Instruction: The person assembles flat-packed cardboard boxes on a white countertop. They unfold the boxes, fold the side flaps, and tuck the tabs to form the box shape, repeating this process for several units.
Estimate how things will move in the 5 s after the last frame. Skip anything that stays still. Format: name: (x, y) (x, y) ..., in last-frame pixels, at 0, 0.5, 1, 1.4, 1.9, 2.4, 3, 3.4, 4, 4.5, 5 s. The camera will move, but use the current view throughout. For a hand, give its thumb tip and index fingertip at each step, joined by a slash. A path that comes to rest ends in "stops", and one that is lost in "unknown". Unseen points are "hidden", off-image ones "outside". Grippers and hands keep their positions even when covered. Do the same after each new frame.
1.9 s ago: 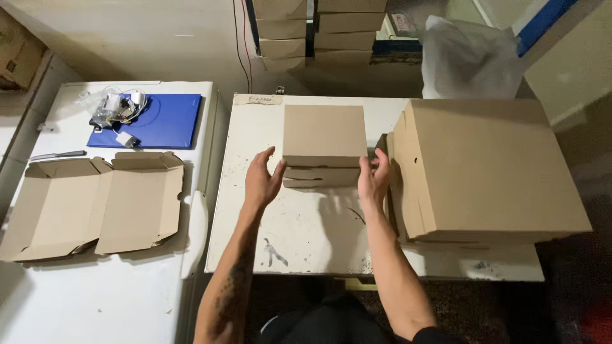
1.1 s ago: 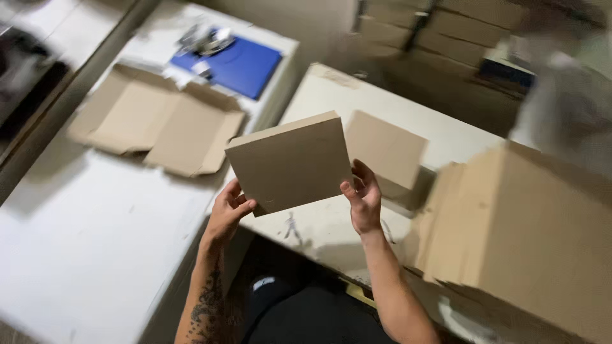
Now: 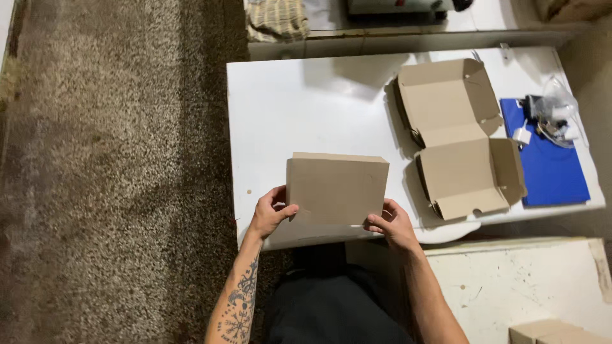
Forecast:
small brown cardboard clamshell box: (337, 189) (319, 162) (328, 159) (336, 159) (333, 138) (325, 146) (346, 141) (323, 140) (317, 135) (320, 134) (323, 131)
left hand: (302, 209)/(291, 188) (285, 177)/(276, 177) (297, 175)/(285, 179) (293, 151)/(284, 152) (312, 145)/(311, 131) (289, 110)/(282, 95) (329, 152)/(319, 118) (260, 112)/(270, 120) (283, 175)/(280, 178) (313, 175)/(311, 171) (321, 177)/(319, 164)
right hand: (364, 218)/(372, 203) (362, 171)/(361, 172) (371, 181)/(377, 174) (355, 183)/(348, 175) (343, 170)/(331, 147) (349, 199)/(341, 182) (359, 162)/(385, 162) (365, 168)/(381, 161) (354, 179)/(373, 160) (347, 187)/(368, 163) (349, 184)/(371, 156)

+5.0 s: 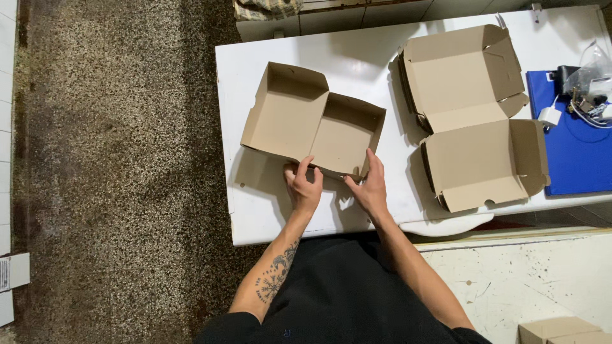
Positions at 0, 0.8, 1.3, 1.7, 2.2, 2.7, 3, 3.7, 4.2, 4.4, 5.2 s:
small brown cardboard clamshell box: (317, 122) (321, 123) (318, 124) (309, 117) (316, 114) (317, 119) (327, 125) (327, 125) (327, 127) (324, 131) (300, 138)
left hand: (316, 171)/(312, 159) (318, 171)/(314, 157) (293, 166)/(293, 154) (265, 142)/(276, 137) (315, 155)/(321, 150) (281, 182)/(288, 177) (280, 172)/(278, 169) (283, 171)/(272, 161) (265, 183)/(267, 167) (258, 187)/(261, 176) (328, 177)/(324, 161)
right hand: (346, 178)/(369, 147) (345, 177)/(371, 147) (350, 189)/(366, 160) (384, 156)/(388, 143) (341, 202)/(333, 184) (339, 168)/(326, 153) (324, 175)/(318, 169) (315, 167)/(313, 152) (338, 169)/(329, 161) (330, 176)/(328, 167) (369, 168)/(371, 162)

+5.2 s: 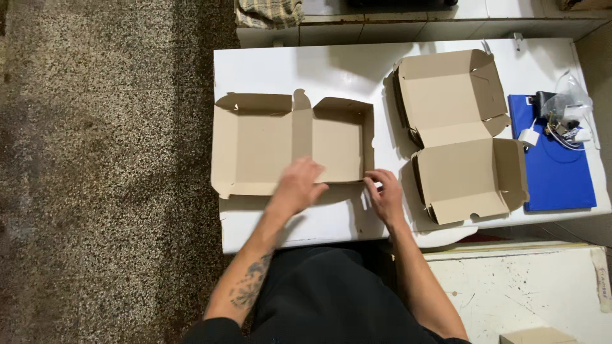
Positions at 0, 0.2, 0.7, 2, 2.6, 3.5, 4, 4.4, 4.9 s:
small brown cardboard clamshell box: (298, 146) (294, 147) (295, 148) (283, 141) (282, 140) (283, 142) (285, 146) (299, 142) (341, 156)
left hand: (325, 186)/(321, 169) (334, 190)/(340, 182) (341, 187)/(342, 183) (347, 165)/(328, 140) (338, 175)/(325, 144) (316, 214)/(330, 203) (250, 196)/(239, 167) (272, 197)/(268, 169) (229, 134)/(254, 144)
right hand: (365, 178)/(366, 173) (357, 184)/(361, 175) (355, 184)/(374, 159) (343, 182)/(342, 185) (337, 183)/(339, 183) (362, 196)/(356, 179) (342, 193)/(343, 190) (340, 203)/(348, 194) (380, 200)/(388, 190)

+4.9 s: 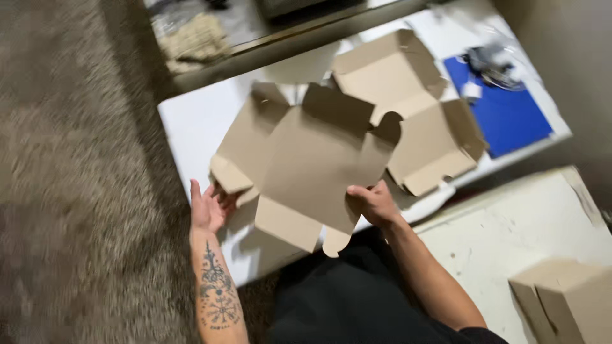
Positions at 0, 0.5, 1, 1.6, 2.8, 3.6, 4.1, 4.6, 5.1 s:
small brown cardboard clamshell box: (304, 164) (380, 163) (410, 114) (404, 108) (413, 109) stops
small brown cardboard clamshell box: (577, 304) (577, 304) (577, 304) (577, 304) (577, 304) (601, 325) (556, 300) (426, 207) (316, 174)
left hand: (191, 178)/(220, 180) (321, 147)/(312, 123) (358, 82)/(354, 54) (353, 81)/(341, 59) (468, 285)/(478, 280) outside/(584, 299) (561, 328)/(560, 279) (411, 237)/(402, 206) (290, 194)/(283, 195)
right hand: (348, 194)/(353, 181) (417, 221)/(419, 207) (451, 177)/(455, 178) (446, 177)/(457, 173) outside outside outside (485, 265)/(505, 244) (359, 194)/(369, 178)

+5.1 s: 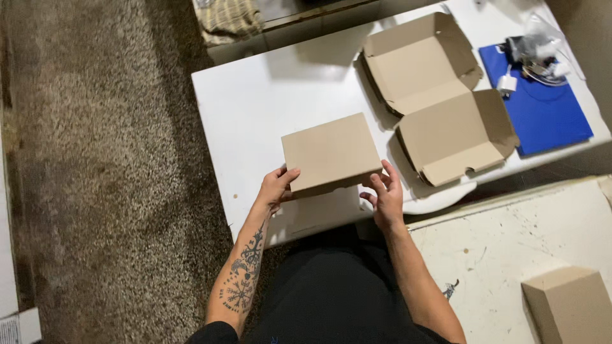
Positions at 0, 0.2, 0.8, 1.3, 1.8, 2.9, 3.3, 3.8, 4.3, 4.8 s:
small brown cardboard clamshell box: (331, 155) (322, 159) (322, 154) (319, 155) (322, 155) (316, 151) (320, 131) (304, 128) (299, 126) (296, 132)
left hand: (303, 169)/(296, 170) (287, 163)/(274, 162) (320, 160)/(305, 145) (349, 170)/(304, 129) (325, 165)/(280, 135) (256, 162)/(248, 144) (242, 161)/(245, 162) (305, 166)/(279, 167) (309, 169)/(310, 162) (317, 170)/(315, 173)
right hand: (370, 175)/(382, 162) (352, 175)/(370, 151) (329, 141)/(341, 110) (326, 148)/(325, 128) (347, 143)/(341, 125) (368, 143)/(374, 122) (373, 139)/(385, 129) (341, 159)/(362, 142) (361, 146)/(372, 124) (350, 164)/(354, 144)

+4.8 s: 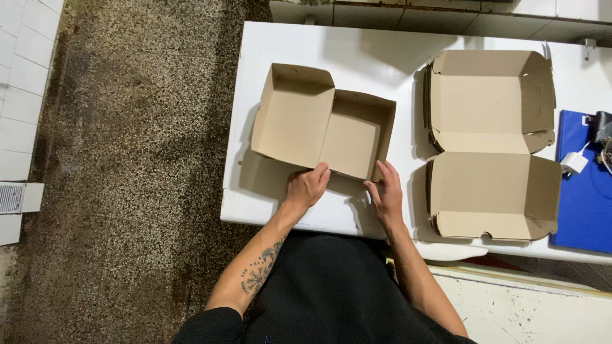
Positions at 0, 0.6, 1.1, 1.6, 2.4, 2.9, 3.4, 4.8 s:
small brown cardboard clamshell box: (326, 124) (329, 124) (327, 123) (313, 117) (316, 137) (354, 137) (352, 129) (348, 130)
left hand: (329, 173)/(327, 175) (334, 173)/(330, 161) (320, 172)/(320, 157) (271, 162)/(280, 163) (338, 203)/(338, 179) (317, 175)/(327, 174) (299, 174)/(298, 176) (287, 163)/(267, 154)
right hand: (366, 181)/(378, 162) (363, 181)/(380, 158) (374, 183)/(387, 158) (407, 143)/(415, 124) (332, 213)/(329, 198) (342, 186)/(334, 178) (344, 179)/(336, 173) (398, 188)/(399, 171)

